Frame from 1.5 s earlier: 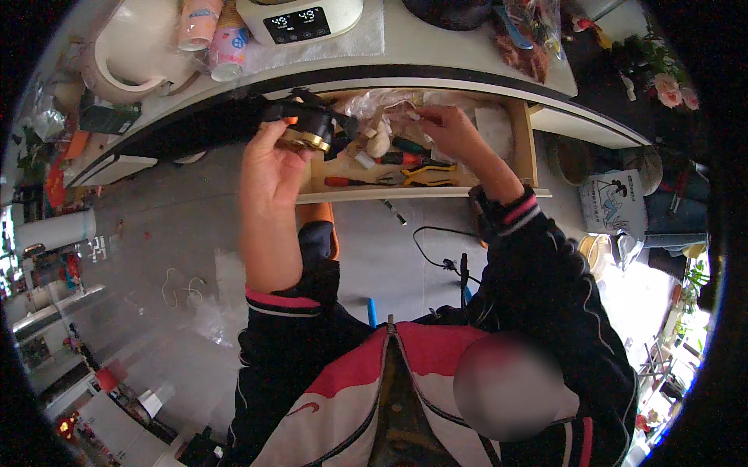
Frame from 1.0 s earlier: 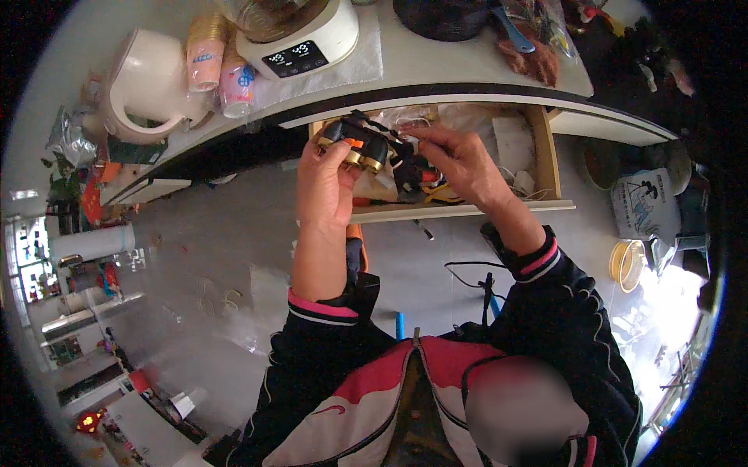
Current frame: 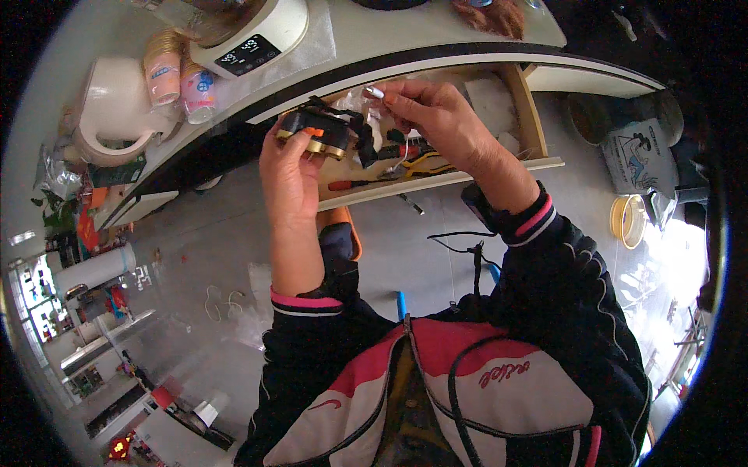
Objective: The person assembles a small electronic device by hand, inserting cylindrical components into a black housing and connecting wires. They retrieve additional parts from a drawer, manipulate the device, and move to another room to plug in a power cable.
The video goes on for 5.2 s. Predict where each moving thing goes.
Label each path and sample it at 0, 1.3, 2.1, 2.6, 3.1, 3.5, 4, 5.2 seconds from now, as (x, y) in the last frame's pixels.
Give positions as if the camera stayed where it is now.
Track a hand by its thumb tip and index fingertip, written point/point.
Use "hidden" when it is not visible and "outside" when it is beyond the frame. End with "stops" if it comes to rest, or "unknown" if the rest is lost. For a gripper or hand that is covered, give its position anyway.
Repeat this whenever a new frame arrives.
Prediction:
black and gold headlamp with strap: (316, 131) (291, 136) (262, 142) (259, 146) (290, 138) (316, 138) (343, 132) (287, 146)
white charging cable: (401, 131) (441, 119) hidden hidden hidden hidden hidden hidden
white charger with cable: hidden (393, 122) (393, 122) (362, 114) (360, 138) (355, 135) (363, 146) (363, 154)
left hand: (305, 130)/(297, 116) (278, 140)/(267, 124) (251, 146)/(241, 134) (247, 149)/(238, 137) (277, 140)/(266, 125) (303, 135)/(300, 128) (351, 136)/(334, 118) (284, 143)/(261, 128)
right hand: (391, 97)/(374, 98) (427, 69)/(414, 64) (389, 126)/(383, 121) (385, 111)/(371, 109) (384, 121)/(373, 129) (371, 137)/(371, 140) (380, 150)/(376, 139) (361, 137)/(362, 132)

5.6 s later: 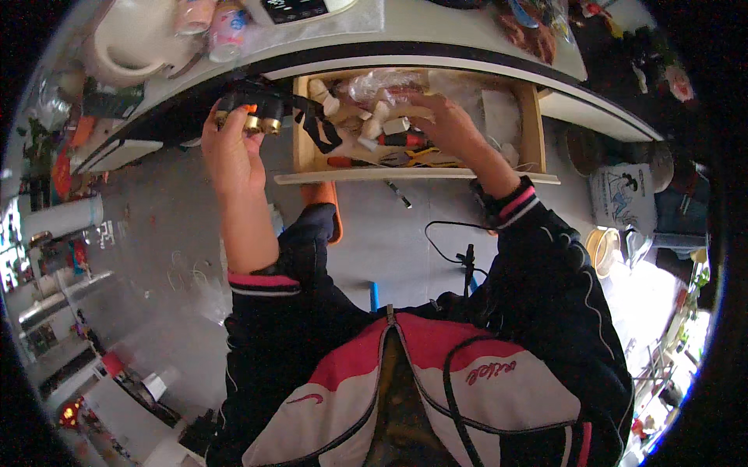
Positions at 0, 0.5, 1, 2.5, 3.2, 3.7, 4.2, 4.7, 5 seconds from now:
black and gold headlamp with strap: (251, 111) (244, 139) (336, 238) outside hidden (87, 451) (48, 389) (29, 337) (16, 296)
left hand: (242, 111)/(227, 96) (229, 153)/(228, 148) (321, 243)/(328, 200) outside unknown
right hand: (413, 116)/(410, 100) (573, 216)/(564, 201) (500, 180)/(492, 174) unknown

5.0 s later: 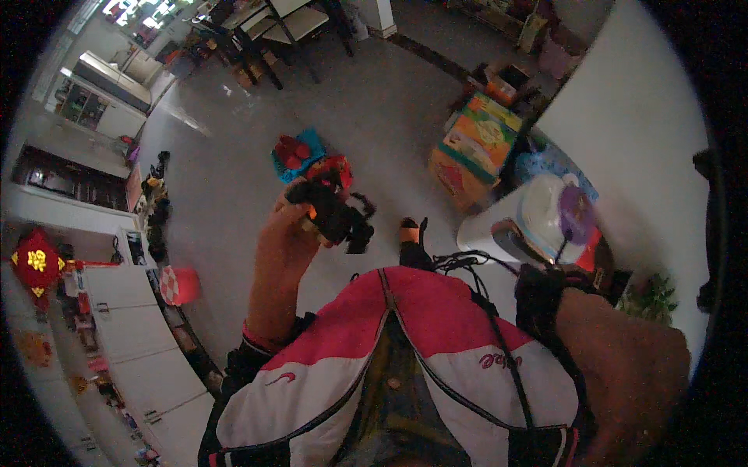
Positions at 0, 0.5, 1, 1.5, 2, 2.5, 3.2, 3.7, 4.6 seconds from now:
black and gold headlamp with strap: (325, 210) (357, 21) outside outside outside outside (655, 67) (686, 115) hidden
left hand: (299, 207)/(310, 183) (337, 17)/(343, 12) outside outside outside outside (656, 68)/(656, 70) (687, 115)/(687, 120) unknown
right hand: (602, 450)/(585, 464) outside outside outside outside outside (658, 70)/(659, 71) (687, 115)/(687, 116) unknown

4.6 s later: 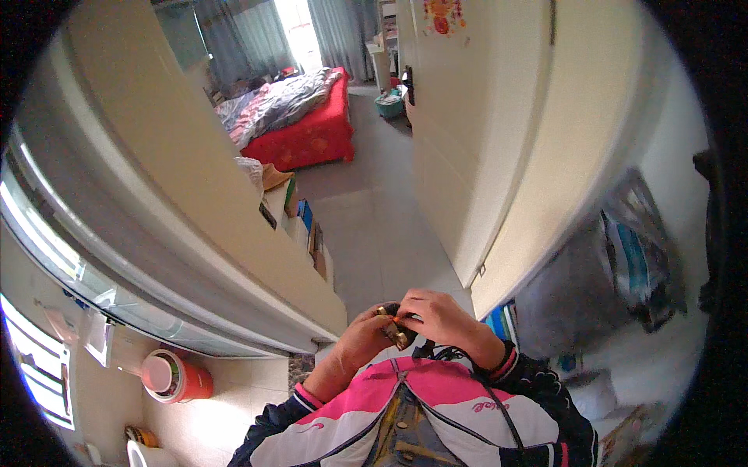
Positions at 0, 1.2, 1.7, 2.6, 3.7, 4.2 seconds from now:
black and gold headlamp with strap: (396, 325) (320, 102) (277, 98) (203, 129) (163, 166) (164, 172)
left hand: (389, 316)/(402, 308) (316, 103)/(319, 105) (275, 101)/(275, 102) (200, 129)/(199, 131) (160, 167)/(160, 171) (162, 172)/(163, 177)
right hand: (402, 321)/(404, 316) (322, 98)/(320, 99) (279, 92)/(276, 93) (212, 114)/(211, 116) (169, 169)/(170, 170) (169, 190)/(170, 191)

